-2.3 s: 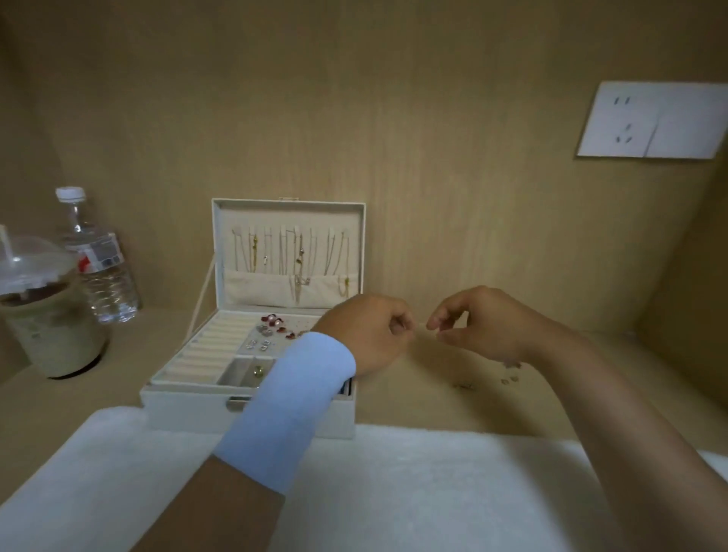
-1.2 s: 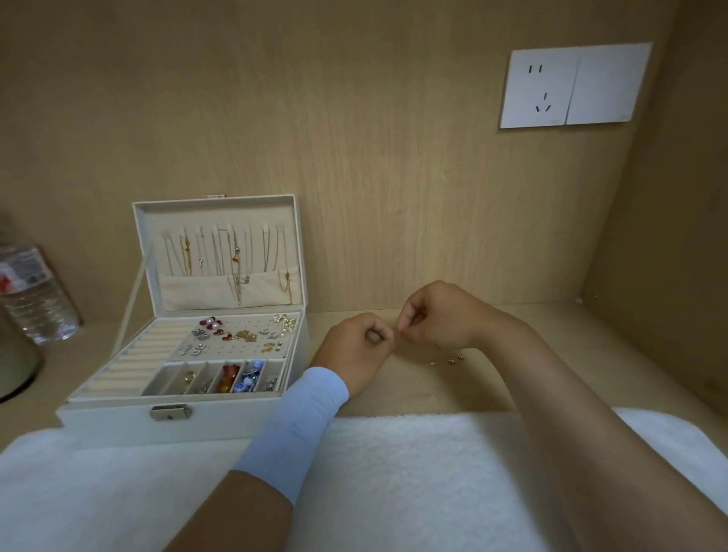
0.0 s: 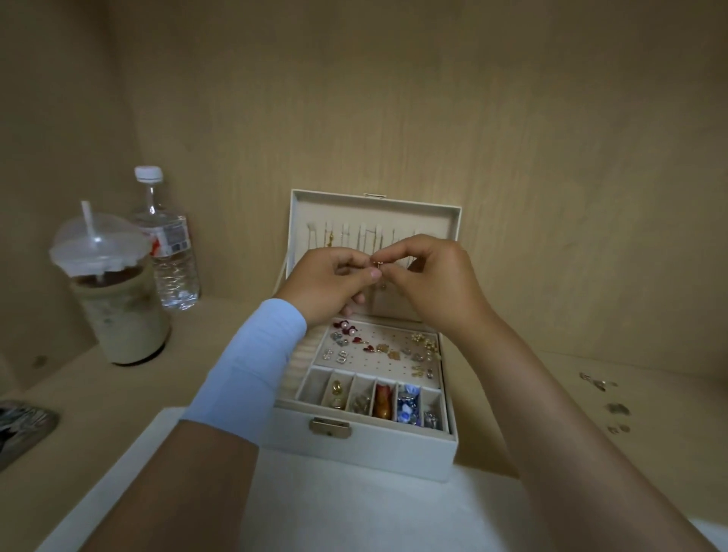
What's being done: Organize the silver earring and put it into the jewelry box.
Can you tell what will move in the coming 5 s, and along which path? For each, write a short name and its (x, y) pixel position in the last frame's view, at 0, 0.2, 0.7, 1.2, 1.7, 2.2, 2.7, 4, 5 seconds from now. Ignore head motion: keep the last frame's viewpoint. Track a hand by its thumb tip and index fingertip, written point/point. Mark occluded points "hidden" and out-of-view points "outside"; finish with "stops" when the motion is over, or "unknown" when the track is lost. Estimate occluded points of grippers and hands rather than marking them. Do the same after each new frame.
silver stud earring: (377, 264) (370, 272) (365, 315) (360, 327) stops
silver stud earring: hidden hidden (346, 286) (354, 284) (373, 269) (375, 271) (367, 325) (377, 336) (377, 336)
left hand: (376, 273)/(380, 273) (367, 277)/(373, 285) (343, 280)/(343, 284) (350, 282)/(354, 286) (369, 267)/(373, 269) (371, 274)/(378, 279) (354, 313)/(369, 323) (573, 396)/(580, 399) (581, 402)/(594, 406)
right hand: (378, 267)/(373, 259) (373, 274)/(365, 266) (362, 317)/(363, 316) (357, 322)/(360, 328) (370, 282)/(370, 266) (375, 281)/(375, 264) (366, 330)/(372, 330) (609, 397)/(597, 393) (601, 413)/(600, 415)

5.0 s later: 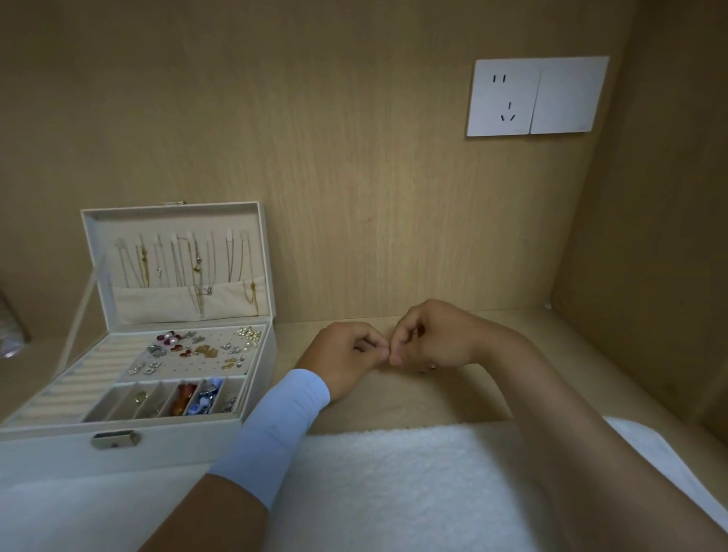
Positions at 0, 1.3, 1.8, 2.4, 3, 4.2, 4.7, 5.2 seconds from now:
small pale stud earring: (389, 357) (197, 306) (190, 314) (172, 306) (157, 359) hidden hidden hidden
small pale stud earring: hidden hidden hidden hidden hidden (141, 326) (140, 311) (135, 303)
left hand: (385, 353)/(390, 354) (199, 309)/(203, 326) (191, 317)/(192, 333) (171, 305)/(177, 319) (141, 327)/(149, 315) (139, 325)/(138, 315) (135, 314)/(147, 308) (133, 307)/(148, 310)
right hand: (393, 359)/(390, 361) (202, 310)/(189, 302) (195, 320)/(184, 311) (178, 306)/(171, 301) (151, 354)/(157, 354) (146, 325)/(139, 312) (148, 303)/(145, 304) (138, 302)/(143, 296)

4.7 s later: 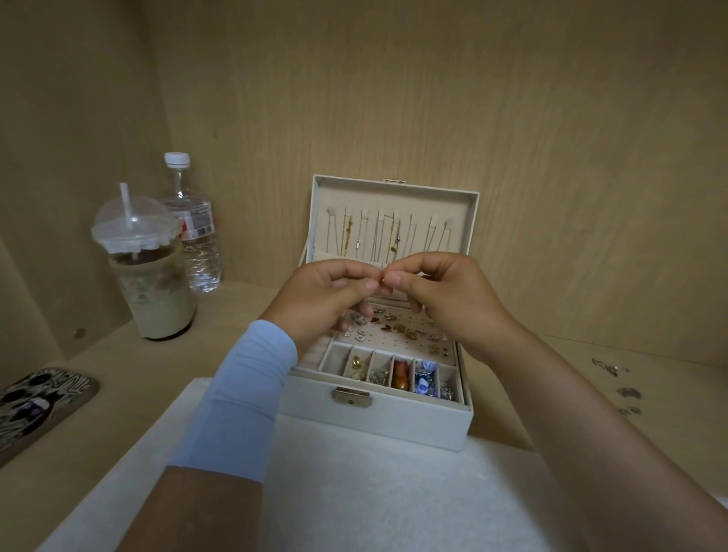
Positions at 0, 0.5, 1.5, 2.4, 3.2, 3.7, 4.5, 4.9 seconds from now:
small pale stud earring: (381, 280) (380, 272) (383, 278) (366, 331) (364, 335) (363, 337) (363, 337) hidden
tiny silver stud earring: (624, 412) (624, 412) (624, 412) (624, 412) (624, 412) (624, 412) (612, 376) (555, 333)
left hand: (375, 283)/(384, 278) (374, 275)/(385, 281) (375, 279)/(385, 284) (360, 331)/(363, 335) (443, 301)/(449, 308) (617, 375)/(622, 375) (609, 377)/(617, 379) (558, 340)/(564, 330)
right hand: (390, 275)/(385, 275) (385, 272)/(386, 266) (386, 275)/(386, 254) (368, 329)/(368, 330) (447, 309)/(441, 312) (654, 378)/(640, 373) (618, 372)/(614, 371) (561, 332)/(559, 294)

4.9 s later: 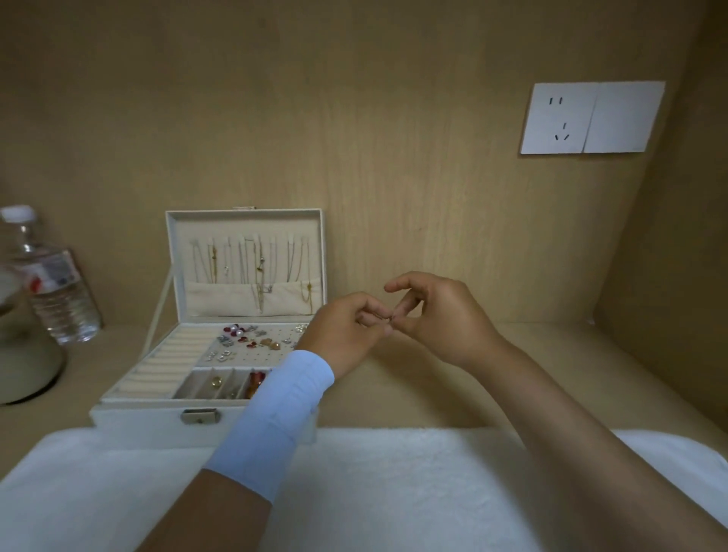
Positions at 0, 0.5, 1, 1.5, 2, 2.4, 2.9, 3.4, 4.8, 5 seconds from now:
tiny silver stud earring: (389, 321) (290, 315) (258, 318) (226, 292) (230, 289) (241, 301) (244, 293) (239, 347) (245, 353) (245, 353)
tiny silver stud earring: hidden hidden hidden hidden hidden hidden hidden (229, 315) (229, 299) (242, 336)
left hand: (390, 327)/(390, 318) (284, 319)/(287, 316) (249, 318)/(254, 317) (220, 289)/(226, 288) (228, 301)/(235, 296) (234, 300)/(243, 317) (239, 299)/(248, 306) (216, 305)/(220, 306) (222, 302)/(232, 306) (222, 333)/(228, 333)
right hand: (392, 320)/(386, 288) (286, 309)/(269, 285) (258, 318)/(255, 306) (223, 298)/(216, 289) (231, 291)/(227, 286) (239, 307)/(233, 292) (245, 296)/(244, 294) (238, 346)/(241, 346) (232, 304)/(228, 296) (241, 341)/(238, 338)

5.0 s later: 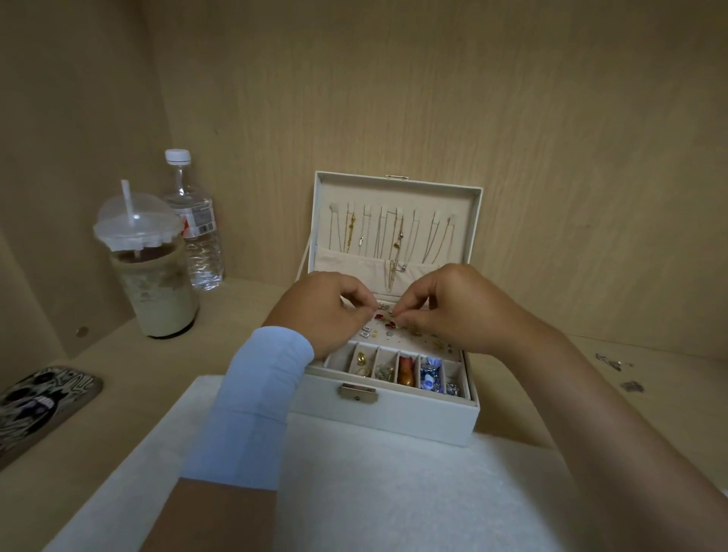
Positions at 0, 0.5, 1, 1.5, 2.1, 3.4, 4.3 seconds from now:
tiny silver stud earring: (392, 315) (380, 333) (385, 335) stops
long silver earring: (611, 363) (611, 363) (611, 363) (611, 363) (613, 363) (440, 306) (346, 335)
left hand: (372, 308)/(380, 309) (374, 327)/(378, 326) (409, 312)/(417, 312) (591, 330)/(602, 332) (607, 361)/(611, 366) (434, 303)/(438, 300) (345, 343)/(347, 331)
right hand: (393, 320)/(389, 316) (384, 331)/(390, 340) (428, 301)/(423, 307) (634, 338)/(615, 330) (620, 366)/(610, 362) (444, 313)/(447, 306) (352, 337)/(346, 342)

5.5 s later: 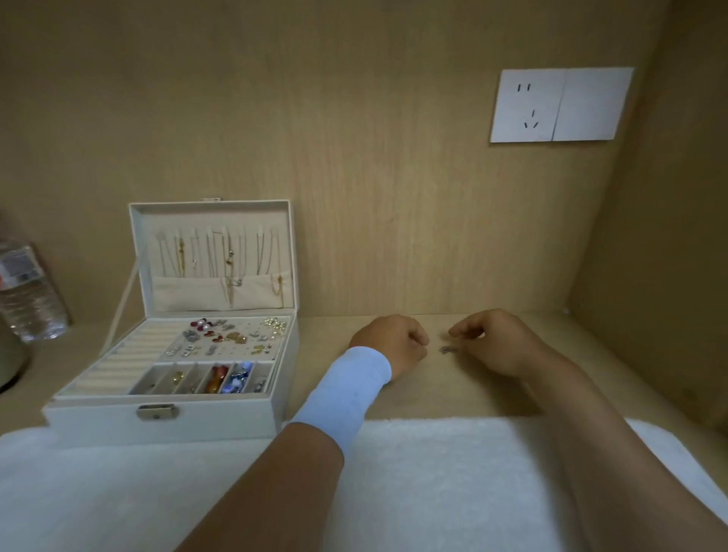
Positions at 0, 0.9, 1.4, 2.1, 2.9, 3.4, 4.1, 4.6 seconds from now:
textured silver earring: (446, 349) (405, 334) (290, 293) (215, 272) (229, 316) (230, 322) (230, 322) hidden
textured silver earring: (453, 348) hidden hidden hidden (221, 282) (227, 282) (251, 297) (247, 318)
left hand: (421, 347)/(429, 346) (401, 332)/(403, 329) (282, 290)/(288, 287) (219, 276)/(223, 275) (215, 278)/(216, 279) (215, 277)/(222, 279) (230, 293)/(238, 295) (234, 316)/(240, 318)
right hand: (454, 343)/(449, 334) (410, 342)/(404, 343) (297, 303)/(294, 295) (221, 276)/(220, 267) (233, 315)/(237, 317) (238, 278)/(234, 270) (246, 303)/(245, 297) (243, 321)/(249, 321)

